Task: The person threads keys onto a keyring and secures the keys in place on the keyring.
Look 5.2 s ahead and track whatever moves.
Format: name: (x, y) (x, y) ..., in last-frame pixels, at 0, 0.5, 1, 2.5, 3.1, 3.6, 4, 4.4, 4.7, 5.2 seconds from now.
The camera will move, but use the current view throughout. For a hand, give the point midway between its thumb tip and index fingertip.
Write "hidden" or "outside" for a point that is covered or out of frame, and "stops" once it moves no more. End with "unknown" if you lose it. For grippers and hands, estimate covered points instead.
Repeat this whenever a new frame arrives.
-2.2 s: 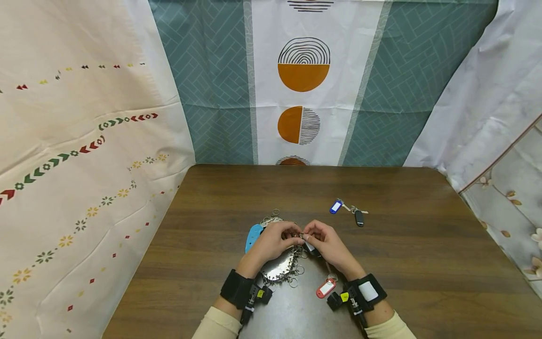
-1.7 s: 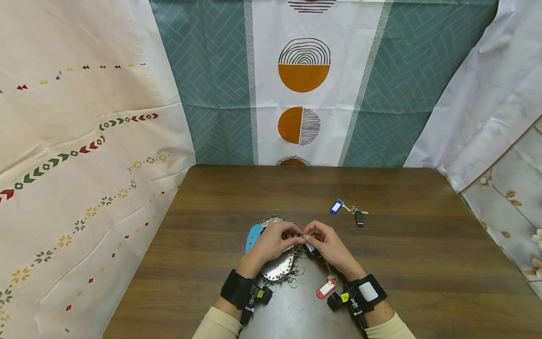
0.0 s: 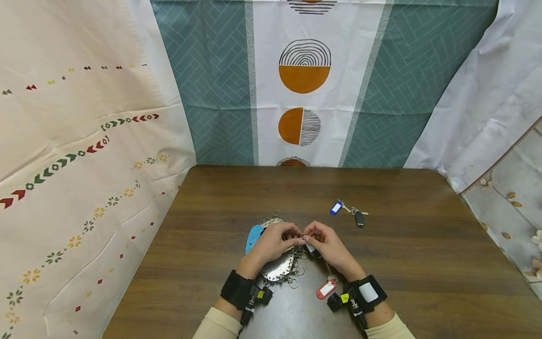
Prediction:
key with black tag: (310, 247) (310, 247) (310, 246) (310, 246) (316, 241) (316, 235) stops
right hand: (302, 237) (302, 238) (302, 237) (303, 238) (306, 232) (311, 226) stops

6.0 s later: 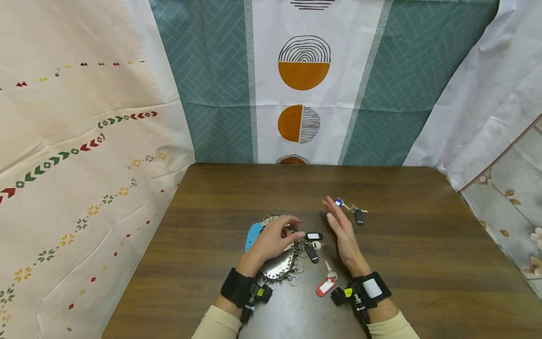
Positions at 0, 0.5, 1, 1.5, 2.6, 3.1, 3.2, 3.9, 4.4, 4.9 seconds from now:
metal key organizer with blue handle and rings: (274, 249) (274, 251) (274, 251) (274, 251) (272, 244) (274, 234) (271, 230) (272, 223) stops
key with black tag: (314, 239) (314, 239) (314, 239) (314, 239) (314, 239) (311, 230) (305, 221) (299, 210) stops
key with red tag: (327, 284) (327, 284) (327, 284) (327, 284) (325, 275) (329, 222) (324, 220) (305, 236) stops
left hand: (300, 229) (293, 210) (281, 202) (296, 248) (298, 264) (288, 236) (285, 230) (290, 219) (289, 225) (298, 227)
right hand: (326, 207) (329, 205) (326, 209) (322, 269) (322, 264) (323, 212) (318, 210) (295, 225) (297, 225) (302, 224)

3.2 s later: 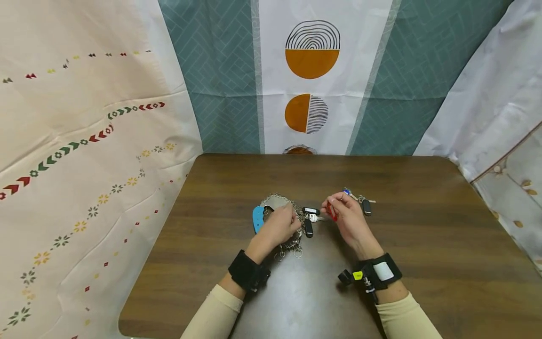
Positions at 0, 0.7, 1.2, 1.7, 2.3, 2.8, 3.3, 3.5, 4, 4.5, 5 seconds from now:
key with black tag: (312, 213) (306, 202) stops
key with red tag: (331, 212) (311, 227) (311, 227) (314, 225) stops
left hand: (292, 221) (297, 211) (296, 216) (305, 218) (304, 220) (303, 222) (302, 221) (303, 218) (306, 224) stops
right hand: (325, 202) (302, 217) (304, 217) (308, 215) (308, 218) stops

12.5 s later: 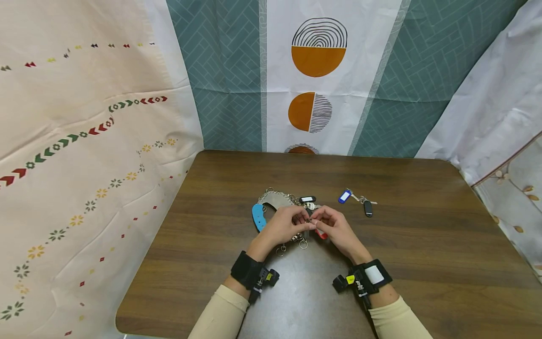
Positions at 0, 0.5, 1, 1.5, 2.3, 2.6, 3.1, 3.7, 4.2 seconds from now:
key with blue tag: (346, 196) (346, 196) (346, 196) (343, 196) (331, 208) (324, 215) (319, 226) stops
left hand: (309, 225) (309, 224) (303, 223) (298, 236) (295, 221) (304, 217) (308, 219) stops
right hand: (310, 221) (310, 222) (321, 212) (346, 190) (327, 197) (316, 208) (310, 216) stops

